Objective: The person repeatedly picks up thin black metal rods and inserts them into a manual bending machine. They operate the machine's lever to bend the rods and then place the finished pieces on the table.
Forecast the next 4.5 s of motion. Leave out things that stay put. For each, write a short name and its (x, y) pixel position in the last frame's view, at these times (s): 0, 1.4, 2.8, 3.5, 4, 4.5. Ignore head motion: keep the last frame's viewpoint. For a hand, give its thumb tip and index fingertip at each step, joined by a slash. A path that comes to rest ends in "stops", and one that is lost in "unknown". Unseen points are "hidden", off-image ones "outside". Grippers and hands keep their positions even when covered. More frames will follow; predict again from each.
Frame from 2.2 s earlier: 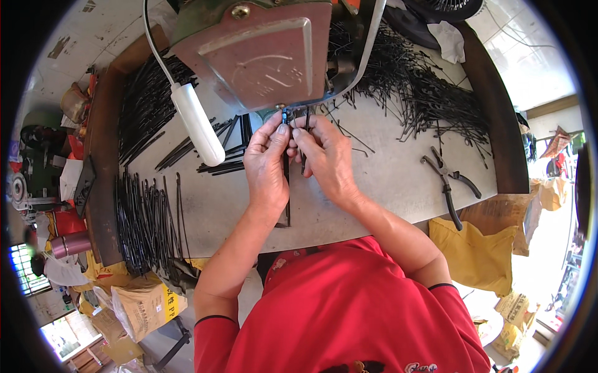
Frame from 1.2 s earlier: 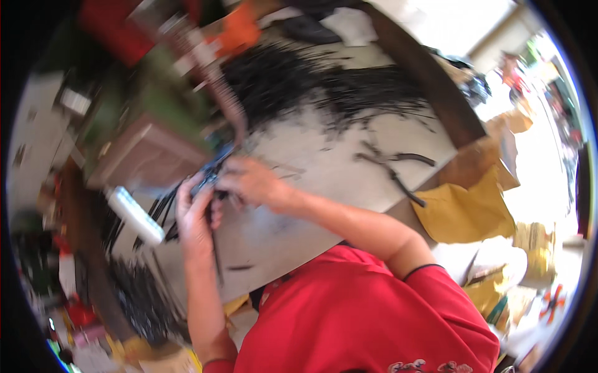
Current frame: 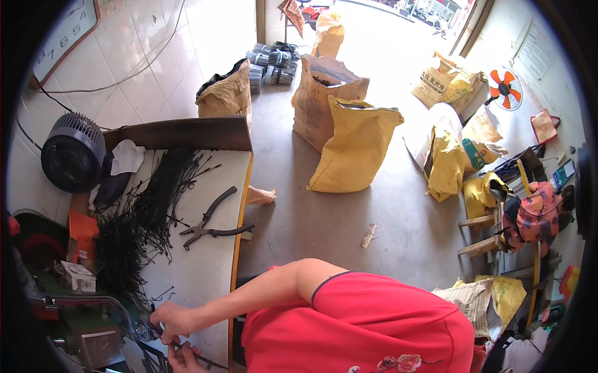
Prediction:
black hinged umbrella rib: (198, 357) (152, 344) (145, 337) (142, 335) (139, 335) (178, 364)
short black metal strut: hidden (150, 313) (144, 311) (143, 312) (135, 313) hidden
left hand: (183, 347)/(175, 341) (152, 354)/(151, 354) (145, 343)/(147, 345) (144, 343)/(146, 345) (142, 347)/(140, 347) (142, 357)/(143, 350)
right hand: (170, 340)/(166, 332) (145, 305)/(149, 307) (141, 300)/(144, 306) (139, 302)/(144, 306) (130, 300)/(136, 305) (169, 209)/(168, 207)

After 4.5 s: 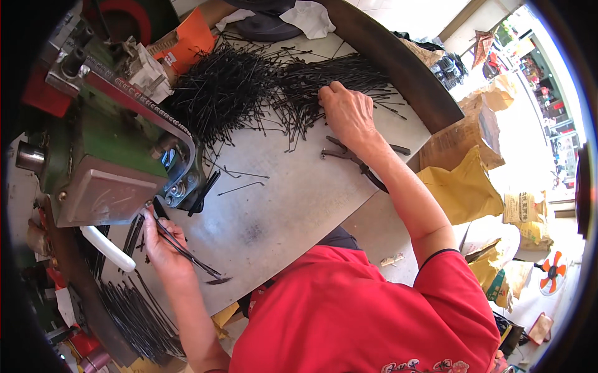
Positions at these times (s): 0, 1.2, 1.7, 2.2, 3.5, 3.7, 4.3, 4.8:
black hinged umbrella rib: (182, 250) (179, 253) (166, 220) (191, 250) (205, 247) (197, 242) stops
thin black wire rod: hidden hidden hidden (230, 245) (248, 237) (251, 235) (240, 231) (239, 229)
left hand: (145, 215)/(151, 207) (151, 228)/(155, 220) (163, 218)/(168, 220) (168, 211)/(169, 208) (178, 199)/(173, 193) (177, 198)/(174, 192) (177, 193)/(176, 187) (177, 192)/(176, 188)
right hand: (328, 102)/(327, 99) (316, 103)/(313, 97) (241, 144)/(251, 130) (189, 204)/(194, 204) (193, 193)/(197, 194) (192, 192)/(197, 195) (187, 189)/(189, 192) (186, 188)/(188, 192)

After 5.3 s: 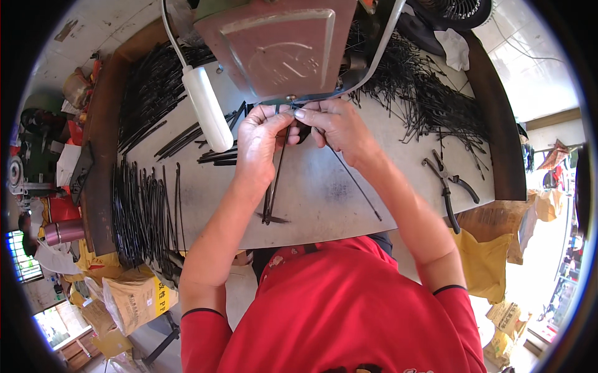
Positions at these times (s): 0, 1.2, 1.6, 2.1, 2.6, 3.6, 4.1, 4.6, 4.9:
black hinged umbrella rib: (277, 173) (308, 174) (312, 169) (310, 170) (302, 171) (296, 174) (308, 173) (297, 178) (282, 182)
thin black wire rod: (348, 171) (343, 176) (345, 174) (336, 175) (327, 180) (341, 178) (335, 179) (328, 184) (310, 194)
left hand: (290, 115)/(285, 114) (297, 118)/(288, 125) (299, 114)/(290, 122) (296, 118)/(287, 123) (294, 117)/(283, 122) (296, 116)/(285, 121) (297, 117)/(286, 123) (294, 116)/(285, 121) (288, 125)/(281, 128)
right hand: (300, 114)/(299, 120) (312, 124)/(302, 125) (311, 120)/(301, 125) (312, 122)/(301, 126) (307, 123)/(301, 131) (308, 124)/(302, 128) (308, 125)/(301, 130) (308, 127)/(298, 136) (303, 137)/(292, 147)

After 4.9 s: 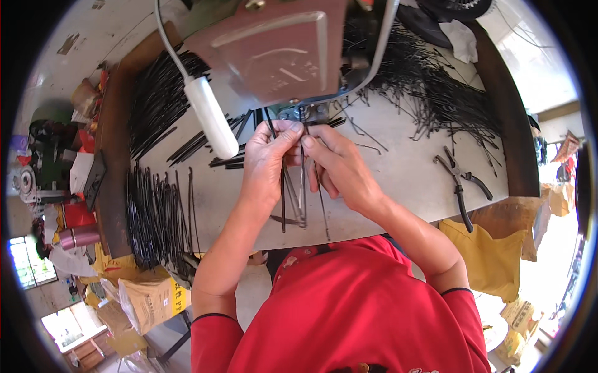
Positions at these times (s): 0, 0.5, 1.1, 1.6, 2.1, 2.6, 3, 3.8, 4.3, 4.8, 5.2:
black hinged umbrella rib: (293, 182) (202, 193) (195, 207) (195, 207) (195, 207) (195, 207) (195, 207) (195, 207) (195, 207) (189, 192) (186, 220)
left hand: (296, 125)/(290, 128) (206, 163)/(211, 162) outside outside outside outside outside unknown
right hand: (311, 137)/(301, 147) (351, 164)/(339, 160) (491, 351)/(508, 335) outside (457, 279)/(419, 273) outside (477, 364)/outside (457, 190)/(401, 162) (379, 147)/(384, 144) (375, 136)/(379, 132) (315, 184)/(313, 178)

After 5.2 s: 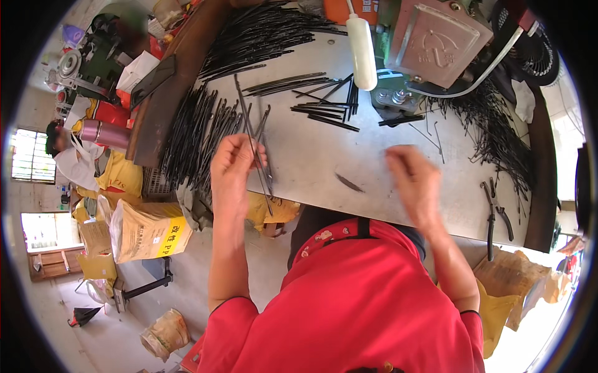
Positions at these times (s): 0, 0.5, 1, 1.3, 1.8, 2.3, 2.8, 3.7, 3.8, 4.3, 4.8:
black hinged umbrella rib: (252, 145) (292, 158) (281, 157) (211, 129) hidden hidden hidden hidden hidden hidden hidden
pile of black umbrella ribs: (196, 138) (196, 138) (196, 138) (196, 138) (197, 136) (186, 129) (183, 143) hidden hidden hidden hidden
short black metal strut: hidden hidden hidden hidden hidden hidden hidden (402, 123) (405, 122) (393, 129) (390, 130)
left hand: (250, 142)/(253, 139) (275, 144)/(281, 142) (271, 149)/(274, 143) (225, 137)/(220, 125) (253, 157)/(244, 150) (200, 145)/(189, 128) (203, 138)/(193, 117) (384, 122)/(386, 113) (385, 119)/(384, 113) (370, 117)/(370, 110) (376, 116)/(375, 105)
right hand: (391, 161)/(390, 155) (304, 192)/(317, 199) (303, 197)/(313, 201) (304, 204)/(301, 197) (318, 200)/(314, 198) (323, 199)/(314, 197) (362, 193)/(358, 185) (419, 140)/(425, 138) (423, 141)/(427, 139) (419, 136)/(427, 132) (417, 135)/(422, 137)

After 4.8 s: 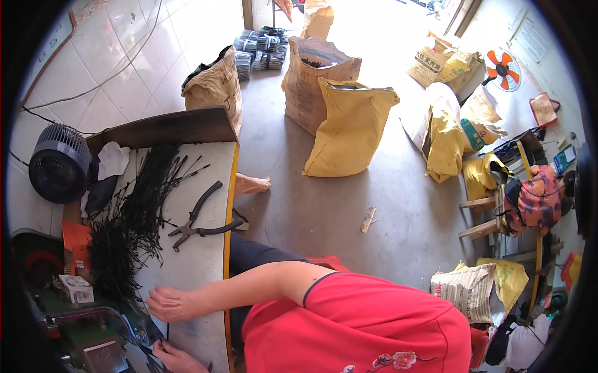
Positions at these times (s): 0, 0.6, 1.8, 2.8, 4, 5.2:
short black metal strut: (167, 333) (168, 336) (174, 359) (148, 342) (156, 346) (147, 340)
left hand: (161, 342)/(155, 340) (167, 347)/(161, 343) (169, 358)/(161, 351) (148, 343)/(141, 337) stops
right hand: (163, 312)/(163, 307) (163, 320)/(158, 315) outside (152, 331)/(148, 327) stops

